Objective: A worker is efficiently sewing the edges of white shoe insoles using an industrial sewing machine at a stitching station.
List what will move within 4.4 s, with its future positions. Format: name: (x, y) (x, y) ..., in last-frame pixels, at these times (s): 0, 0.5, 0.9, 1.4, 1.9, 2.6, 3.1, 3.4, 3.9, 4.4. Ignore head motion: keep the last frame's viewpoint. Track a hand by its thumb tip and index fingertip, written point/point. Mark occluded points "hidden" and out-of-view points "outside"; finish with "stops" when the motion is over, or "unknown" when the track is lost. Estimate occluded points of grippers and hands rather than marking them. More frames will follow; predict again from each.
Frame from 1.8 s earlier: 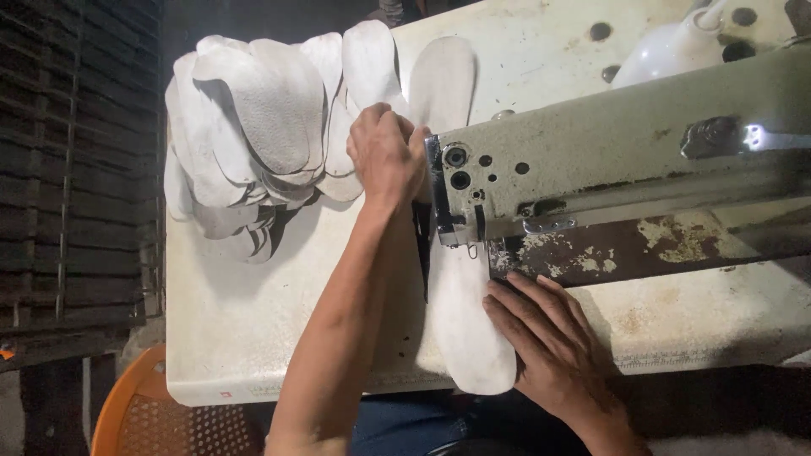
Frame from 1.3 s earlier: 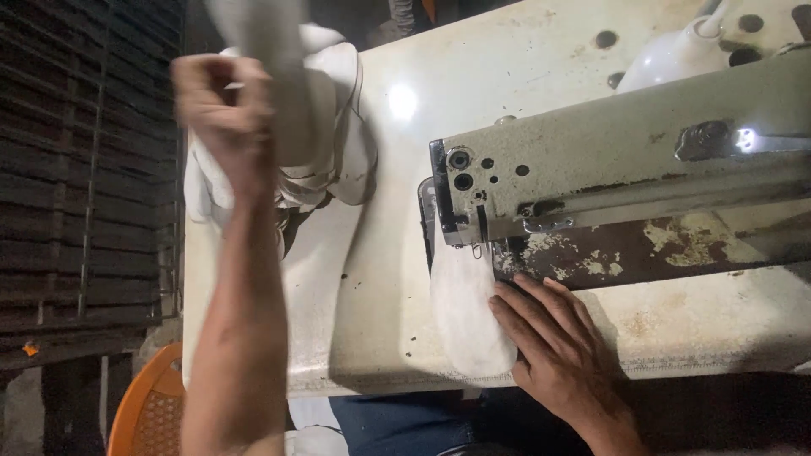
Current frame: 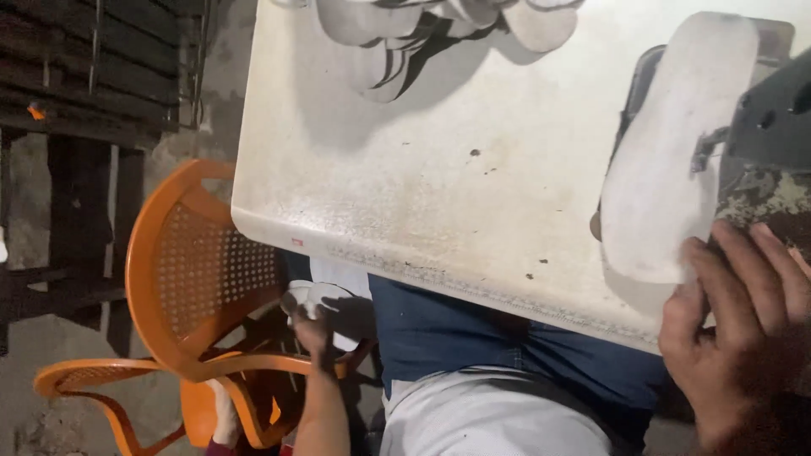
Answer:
white shoe insole: (675, 146) (675, 138) (738, 118) outside outside outside outside outside outside outside
white shoe insole: (317, 308) (319, 307) (311, 307) (314, 232) (593, 307) (650, 311) (663, 296) (671, 284) (667, 267) (661, 253)
left hand: (314, 303)/(302, 304) (347, 295)/(338, 304) (291, 310)/(292, 311) (313, 266)/(294, 245) (567, 311)/(579, 267) (602, 307)/(615, 253) (622, 289)/(631, 234) (628, 291)/(634, 243) (612, 80)/(604, 72) outside
right hand: (697, 277)/(687, 251) (678, 277)/(690, 237) (679, 278)/(695, 240) (686, 280)/(707, 242) (704, 283)/(719, 248) (751, 293)/(729, 248) (754, 301)/(737, 252) (741, 303)/(721, 260) (719, 292)/(709, 254) (709, 309)/(669, 264)

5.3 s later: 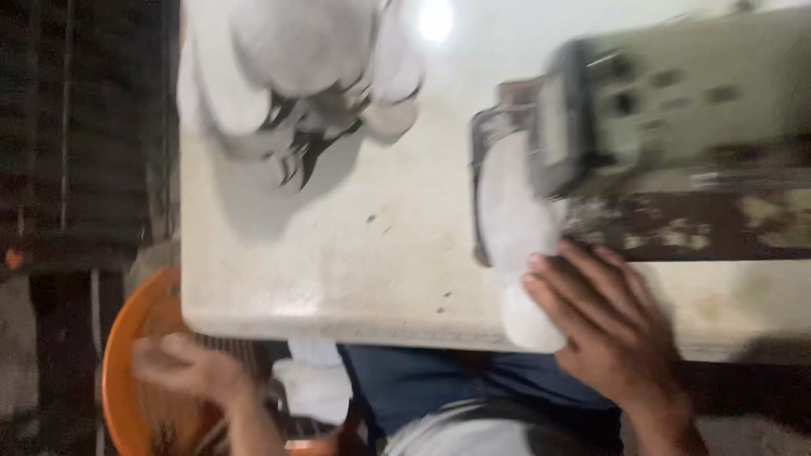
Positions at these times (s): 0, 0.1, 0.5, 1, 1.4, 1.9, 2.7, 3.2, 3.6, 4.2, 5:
white shoe insole: (517, 238) (509, 235) (494, 224) (491, 208) (502, 198) (508, 192) (519, 164) (530, 150) (530, 129) stops
white shoe insole: hidden hidden (302, 386) (302, 385) (307, 387) (279, 379) (407, 309) (430, 318) (507, 320) (532, 345) (545, 312)
left hand: (170, 341)/(153, 342) (225, 360)/(204, 366) (328, 374)/(319, 390) (322, 391)/(309, 391) (305, 409)/(299, 409) (244, 386)/(250, 389) (402, 344)/(365, 294) (416, 352)/(391, 307) (489, 348)/(462, 298) (510, 347)/(507, 302) (520, 309)/(518, 265)
right hand: (576, 319)/(529, 281) (569, 314)/(525, 281) (536, 304)/(525, 280) (541, 297)/(522, 277) (540, 295)/(527, 276) (537, 295)/(527, 274) (540, 290)/(539, 260) (540, 294)/(544, 260) (553, 298)/(533, 281) (578, 295)/(554, 267) (577, 304)/(580, 253)

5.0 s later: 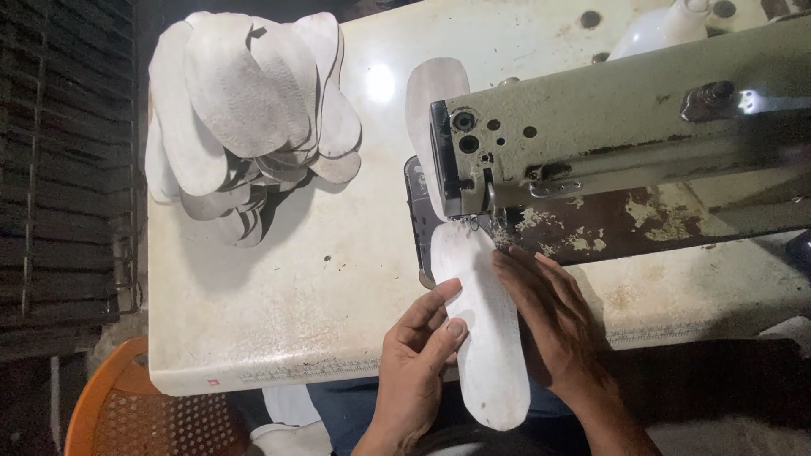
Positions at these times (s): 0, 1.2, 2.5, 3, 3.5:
white shoe insole: (431, 142) (432, 104) hidden hidden hidden
white shoe insole: (482, 323) (469, 284) (429, 254) (429, 237) (432, 228)
left hand: (459, 323)/(458, 285) (405, 130)/(408, 112) (191, 422)/(155, 442) (298, 427)/(291, 444) (292, 450)/(292, 446)
right hand: (507, 311)/(499, 266) (484, 322)/(470, 280) (488, 322)/(467, 303) (501, 310)/(480, 297) (493, 307)/(484, 297)

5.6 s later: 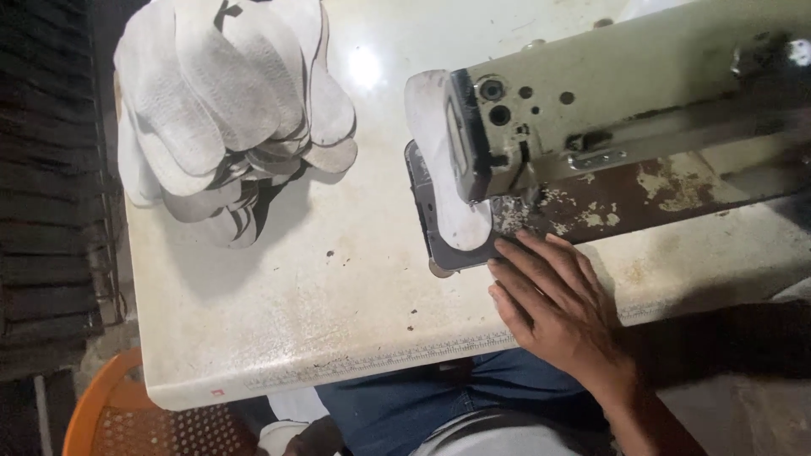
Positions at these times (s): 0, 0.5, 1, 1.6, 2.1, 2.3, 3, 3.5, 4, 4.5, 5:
white shoe insole: (444, 162) (440, 79) (440, 79) (440, 79) (440, 79) (440, 79) (423, 78) (178, 42) (183, 90) stops
white shoe insole: hidden hidden (264, 362) (490, 309) (498, 289) (501, 282) (505, 282) (481, 277) (433, 263) (445, 240) (434, 235)
white shoe insole: hidden hidden hidden hidden hidden hidden hidden hidden (292, 446) (269, 446) (250, 452)
right hand: (493, 287)/(491, 264) (491, 289)/(487, 265) (486, 293)/(482, 260) (542, 286)/(506, 256) (511, 296)/(512, 259) (522, 296)/(500, 284) (527, 296)/(491, 277) (513, 304)/(473, 290) (506, 305)/(471, 293) (528, 324)/(485, 287) (520, 309)/(484, 290)

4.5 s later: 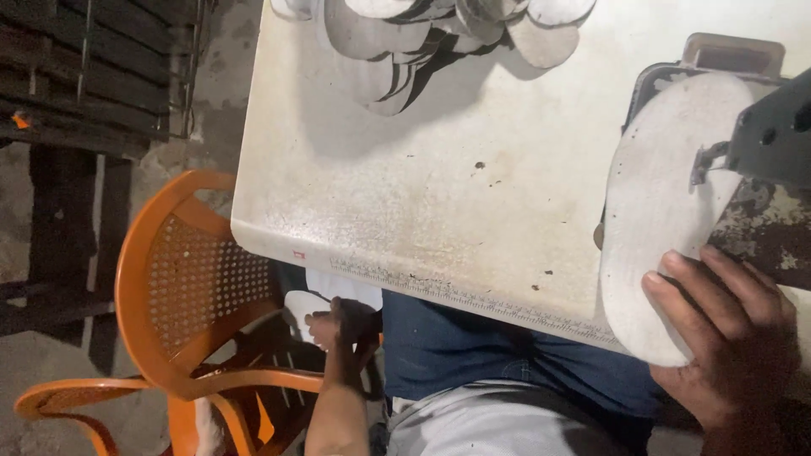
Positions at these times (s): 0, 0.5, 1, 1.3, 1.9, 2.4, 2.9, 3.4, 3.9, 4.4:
white shoe insole: (665, 215) (675, 206) (749, 188) (791, 169) (801, 152) (805, 137) outside outside stops
white shoe insole: (314, 317) (290, 310) (333, 248) (558, 315) (623, 352) (646, 367) (661, 371) (741, 385) (777, 379) (783, 364)
left hand: (338, 296)/(321, 319) (276, 316)/(275, 316) (329, 277)/(271, 250) (496, 315)/(476, 264) (557, 349)/(568, 348) (576, 352)/(585, 345) (591, 354)/(594, 330) (613, 344)/(615, 308) (639, 385)/(646, 365) (650, 384)/(652, 360)
right hand: (671, 342)/(649, 283) (692, 329)/(658, 288) (700, 319)/(679, 283) (716, 312)/(712, 276) (717, 302)/(719, 283) (719, 290)/(729, 283) (729, 299)/(736, 282) (775, 318)/(741, 290) (771, 316)/(735, 280) (778, 306)/(745, 269)

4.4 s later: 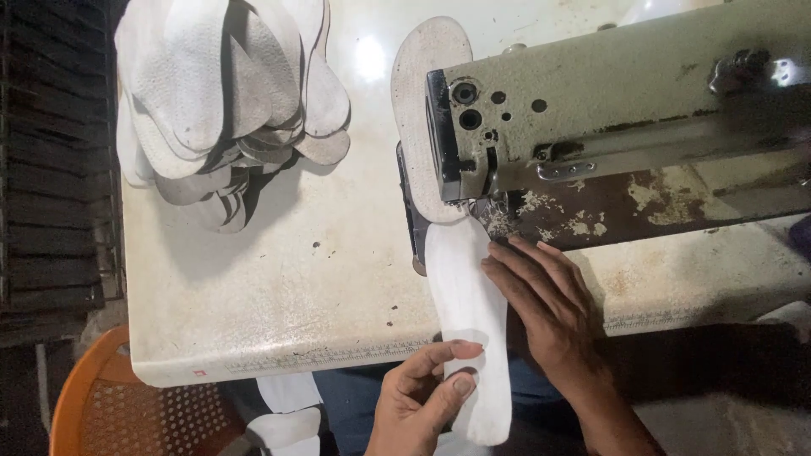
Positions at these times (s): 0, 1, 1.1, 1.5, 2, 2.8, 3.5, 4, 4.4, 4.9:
white shoe insole: (422, 120) (422, 120) (422, 120) (445, 65) outside (210, 58) (214, 104) stops
white shoe insole: (471, 329) (467, 290) (469, 289) (472, 279) (460, 265) (450, 228) (433, 215) (427, 206) (428, 196) (427, 183)
white shoe insole: hidden hidden hidden hidden hidden (279, 439) (277, 435) (168, 428) (319, 339) (416, 349)
left hand: (470, 376)/(479, 353) (358, 205)/(374, 142) (404, 163)/(391, 118) (400, 111)/(401, 96) (149, 41)/outside (282, 418)/(261, 438) (295, 413)/(287, 420) (160, 435)/(144, 436) (315, 363)/(267, 326) (419, 375)/(427, 361)
right hand: (510, 282)/(486, 262) (480, 309)/(479, 274) (487, 310)/(478, 273) (484, 317)/(465, 293) (491, 308)/(467, 299) (489, 308)/(474, 300) (472, 300)/(459, 299) (469, 298)/(461, 289) (467, 302)/(463, 283) (470, 302)/(464, 279)

